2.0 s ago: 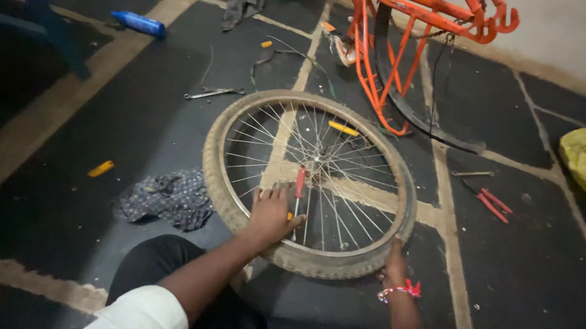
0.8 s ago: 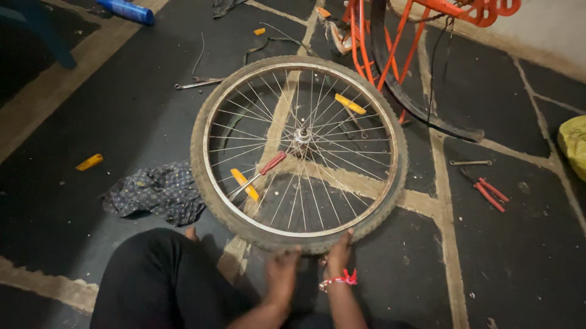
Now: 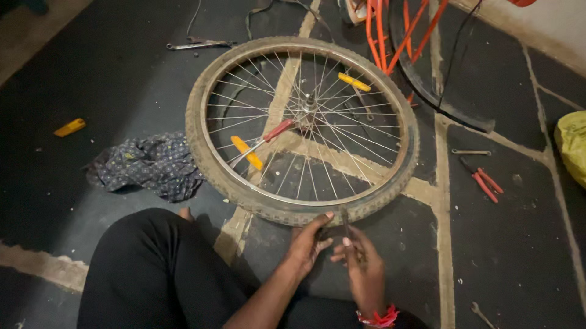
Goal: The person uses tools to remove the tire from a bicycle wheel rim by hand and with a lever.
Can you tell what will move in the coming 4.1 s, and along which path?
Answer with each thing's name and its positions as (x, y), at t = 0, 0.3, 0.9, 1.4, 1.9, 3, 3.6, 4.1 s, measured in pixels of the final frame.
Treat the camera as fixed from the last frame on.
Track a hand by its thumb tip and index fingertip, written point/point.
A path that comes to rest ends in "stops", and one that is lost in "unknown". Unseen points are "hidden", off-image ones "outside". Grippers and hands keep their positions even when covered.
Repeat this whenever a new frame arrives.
metal tire lever: (346, 225) (351, 230) (349, 234) (343, 212) (338, 192) (326, 205) (342, 224) hidden
left hand: (327, 216)/(326, 212) (330, 218)/(329, 214) (328, 220)/(330, 215) (330, 221)/(327, 212) (329, 220)/(323, 210) (311, 209)/(315, 208) (298, 211)/(291, 210) (263, 204)/(259, 208)
right hand: (346, 244)/(347, 228) (352, 238)/(354, 219) (348, 238)/(344, 218) (347, 191)/(361, 187) (333, 116)/(343, 128) (332, 210)/(346, 207) (348, 234)/(345, 230) (310, 260)/(317, 254)

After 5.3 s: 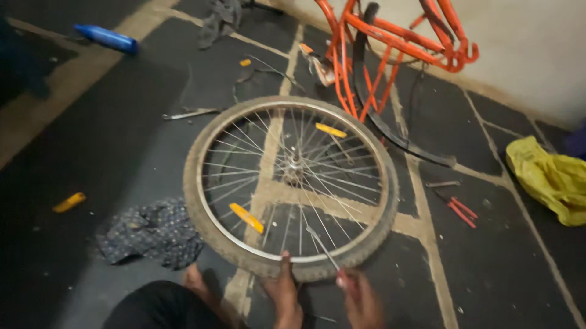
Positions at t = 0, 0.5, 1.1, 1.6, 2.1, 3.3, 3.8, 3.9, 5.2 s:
bicycle wheel with tire: (291, 187) (288, 196) (282, 196) (281, 195) (282, 192) (285, 189) (287, 189) (290, 189) (304, 195)
red-handled screwdriver: (336, 267) (347, 311) (343, 289) (335, 263) (326, 236) (323, 222) (301, 226) (308, 220) (315, 221)
left hand: (284, 254)/(273, 258) (307, 274)/(296, 255) (308, 272)/(299, 254) (305, 271)/(297, 253) (305, 266)/(297, 253) (299, 269)/(283, 259) (306, 267)/(291, 256) (298, 267)/(283, 257) (289, 257)/(293, 257)
right hand: (347, 279)/(353, 268) (350, 325)/(351, 309) (351, 309)/(351, 295) (333, 233)/(350, 243) (318, 165)/(332, 177) (325, 180)/(325, 196) (288, 191)/(283, 193) (301, 183)/(298, 190) (331, 190)/(325, 198)

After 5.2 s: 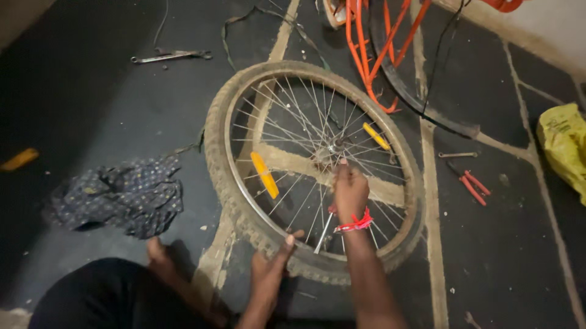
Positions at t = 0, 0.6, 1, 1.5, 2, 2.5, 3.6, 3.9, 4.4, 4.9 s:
bicycle wheel with tire: (313, 172) (328, 179) (335, 178) (334, 182) (321, 180) (317, 176) (317, 175) (314, 175) (313, 170) (309, 167)
red-handled screwdriver: (331, 217) (294, 190) stops
metal tire lever: (307, 295) (307, 295) hidden hidden hidden (356, 292) (351, 274) (351, 264) (353, 245) (338, 241)
left hand: (290, 242)/(293, 238) (278, 262)/(245, 250) (290, 225)/(293, 232) (305, 256)/(299, 248) (284, 237)/(280, 228) (333, 264)/(328, 249) (332, 267)/(338, 258) (333, 268)/(335, 255) (333, 270)/(330, 251) (329, 267)/(327, 247)
right hand: (345, 166)/(336, 174) (349, 289)/(355, 285) (303, 304)/(309, 294) (301, 294)/(302, 277) (331, 310)/(334, 294) (356, 304)/(358, 282) (351, 281)/(349, 265) (357, 246)/(370, 247) (387, 165)/(374, 182) (341, 157)/(338, 171)

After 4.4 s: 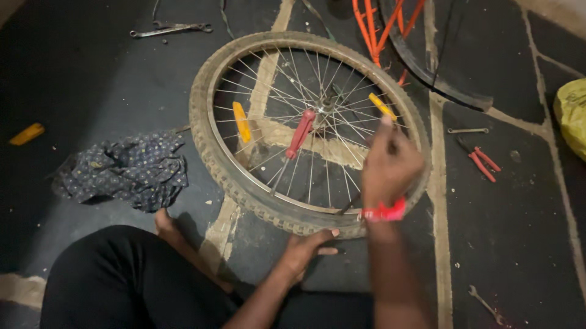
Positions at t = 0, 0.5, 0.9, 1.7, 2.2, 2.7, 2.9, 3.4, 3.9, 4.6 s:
metal tire lever: (351, 205) (338, 207) (352, 221) (347, 249) (347, 227) (352, 211) (360, 229) (352, 245) (349, 226) (345, 217)
left hand: (333, 234)/(331, 218) (329, 232)/(328, 215) (328, 229)/(326, 213) (324, 232)/(321, 223) (329, 237)/(320, 218) (323, 232)/(315, 218) (322, 231)/(314, 216) (325, 232)/(324, 219) stops
right hand: (384, 122)/(372, 142) (341, 124)/(337, 139) (367, 202)/(382, 224) (351, 266)/(350, 243) (353, 224)/(359, 222) (353, 134)/(357, 152) (382, 185)/(394, 204) (358, 270)/(357, 249) (356, 232)/(357, 221) (353, 206)/(363, 194)

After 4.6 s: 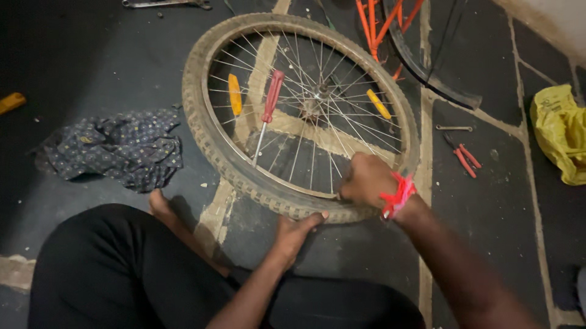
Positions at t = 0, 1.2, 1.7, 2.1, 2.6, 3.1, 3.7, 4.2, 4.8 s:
metal tire lever: (337, 198) (368, 207) (361, 225) (341, 239) (332, 225) (327, 209) (319, 188) (326, 182) (319, 179)
left hand: (323, 215)/(316, 200) (320, 216)/(316, 203) (319, 215)/(314, 200) (319, 214)/(316, 198) (315, 215)/(317, 199) (313, 212)/(316, 200) (318, 210)/(318, 200) (323, 209)/(316, 196) (308, 202)/(308, 197)
right hand: (345, 188)/(355, 178) (355, 216)/(353, 210) (349, 213)/(350, 208) (339, 245)/(347, 235) (336, 243)/(335, 222) (330, 199)/(342, 197) (321, 120)/(332, 146) (309, 111)/(314, 116) (303, 140)/(320, 147)

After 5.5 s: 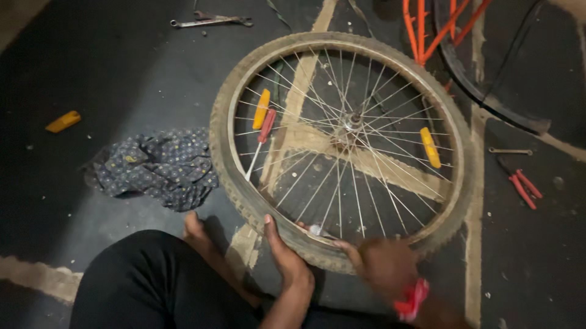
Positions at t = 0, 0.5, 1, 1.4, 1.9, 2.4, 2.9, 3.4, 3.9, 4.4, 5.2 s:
bicycle wheel with tire: (342, 152) (344, 151) (336, 152) (336, 155) (332, 152) (336, 147) (330, 149) (336, 154) (333, 150) (331, 148) (337, 154)
metal tire lever: (330, 237) (370, 274) (377, 280) (381, 259) (379, 281) (373, 269) (376, 275) (402, 253) (371, 281) (376, 267) (380, 248)
left hand: (264, 221)/(283, 217) (341, 251)/(337, 238) (359, 266)/(357, 244) (359, 269)/(356, 250) (353, 262)/(354, 242) (354, 258)/(355, 243) (360, 264)/(360, 244) (360, 265)/(353, 245) (354, 263)/(356, 247) (355, 261)/(356, 246) (361, 264)/(352, 243)
right hand: (342, 249)/(349, 247) (382, 298)/(379, 273) (381, 297)/(379, 269) (388, 249)/(390, 238) (382, 290)/(383, 274) (372, 282)/(375, 261) (378, 284)/(380, 273) (400, 224)/(410, 228) (376, 293)/(376, 273) (384, 276)/(382, 263) (386, 249)/(384, 251)

